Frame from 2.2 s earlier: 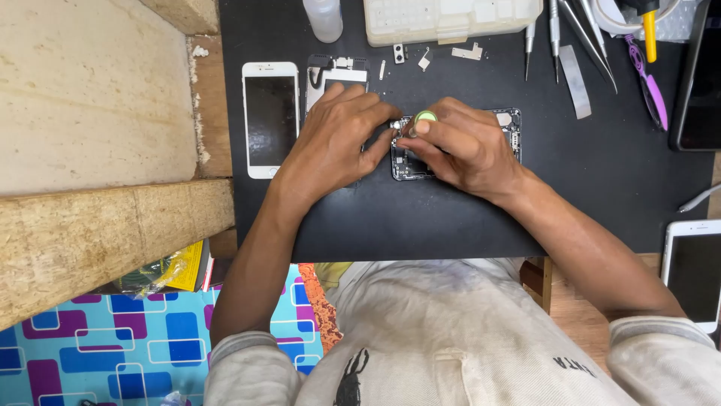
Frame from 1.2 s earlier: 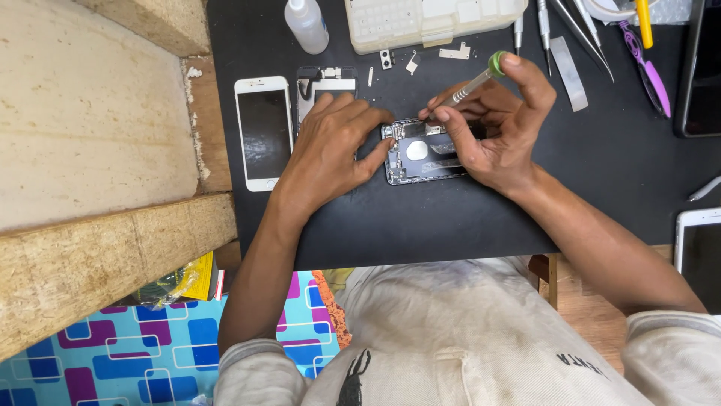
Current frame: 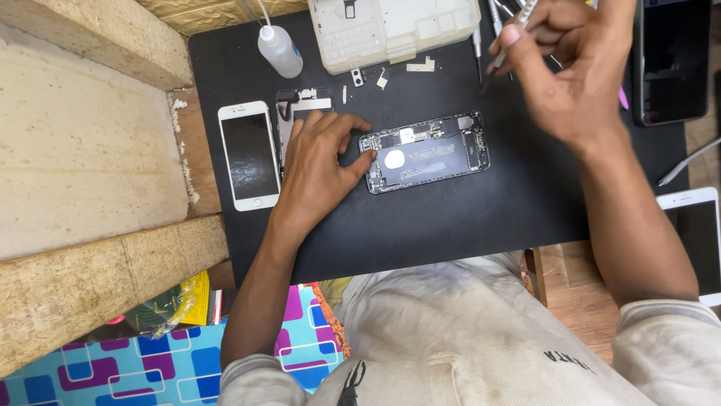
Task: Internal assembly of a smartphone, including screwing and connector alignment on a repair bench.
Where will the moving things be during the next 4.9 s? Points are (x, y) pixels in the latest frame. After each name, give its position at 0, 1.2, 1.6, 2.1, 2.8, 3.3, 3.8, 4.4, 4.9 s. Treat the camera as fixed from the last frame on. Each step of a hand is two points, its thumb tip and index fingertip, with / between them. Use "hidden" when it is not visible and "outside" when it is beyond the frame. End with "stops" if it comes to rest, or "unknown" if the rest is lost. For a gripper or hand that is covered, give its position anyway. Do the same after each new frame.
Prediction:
open smartphone rear housing: (425, 152) (427, 150) (440, 149) stops
silver precision screwdriver with green cap: (510, 39) (496, 29) (505, 42) stops
left hand: (371, 154)/(369, 134) (406, 176)/(385, 134) (420, 155)/(424, 132) (436, 139)/(433, 135) (434, 133)/(435, 135) stops
right hand: (508, 22)/outside (497, 68)/(504, 58) (460, 141)/(460, 128) (457, 140)/(461, 137) (461, 142)/(455, 143) stops

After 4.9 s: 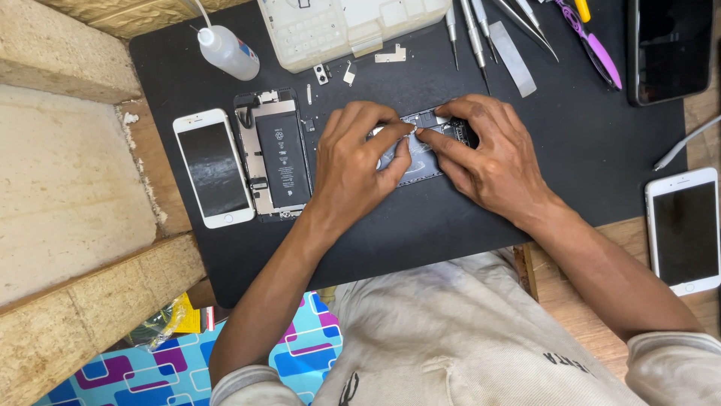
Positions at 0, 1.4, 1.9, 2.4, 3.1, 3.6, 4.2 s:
left hand: (404, 138)/(411, 134) (406, 135)/(411, 122) (407, 137)/(408, 116) stops

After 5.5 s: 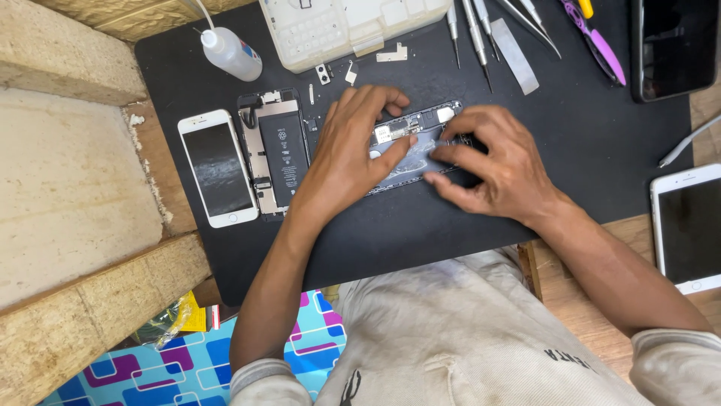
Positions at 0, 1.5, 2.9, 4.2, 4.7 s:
open smartphone rear housing: (410, 149) (426, 169) (410, 135) stops
left hand: (411, 138)/(406, 111) (444, 267)/(426, 228) (388, 157)/(383, 162) stops
right hand: (423, 171)/(436, 153) (426, 201)/(438, 121) (417, 164)/(408, 159) stops

